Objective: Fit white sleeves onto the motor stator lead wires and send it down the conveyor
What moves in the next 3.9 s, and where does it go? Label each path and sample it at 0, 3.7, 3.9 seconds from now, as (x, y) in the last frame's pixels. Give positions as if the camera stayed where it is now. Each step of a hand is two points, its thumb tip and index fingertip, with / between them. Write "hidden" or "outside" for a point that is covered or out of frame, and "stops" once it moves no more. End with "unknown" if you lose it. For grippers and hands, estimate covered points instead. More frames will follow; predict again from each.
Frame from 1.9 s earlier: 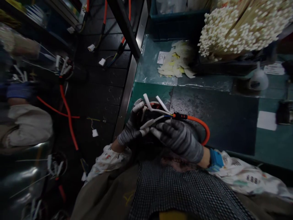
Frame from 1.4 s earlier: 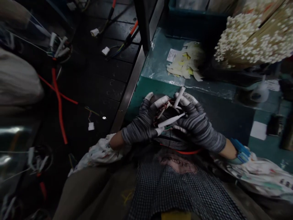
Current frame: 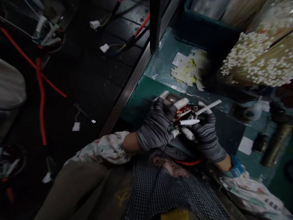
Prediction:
dark-handled screwdriver: (262, 138) (203, 142) (203, 142)
left hand: (176, 129)/(187, 100) (181, 126)/(176, 108) (181, 126)/(177, 108)
right hand: (180, 127)/(182, 118) (212, 147)/(195, 135) (215, 150)/(196, 135)

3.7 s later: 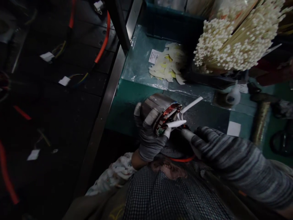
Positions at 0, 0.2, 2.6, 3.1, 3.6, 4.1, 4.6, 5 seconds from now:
motor stator with orange cable: (161, 115) (162, 114) hidden (144, 99) stops
dark-handled screwdriver: (193, 134) (193, 134) (246, 114) hidden hidden (248, 126) stops
right hand: (199, 139)/(183, 131) (202, 142)/(184, 130) (248, 109)/(252, 100) (235, 69)/(233, 71) unknown

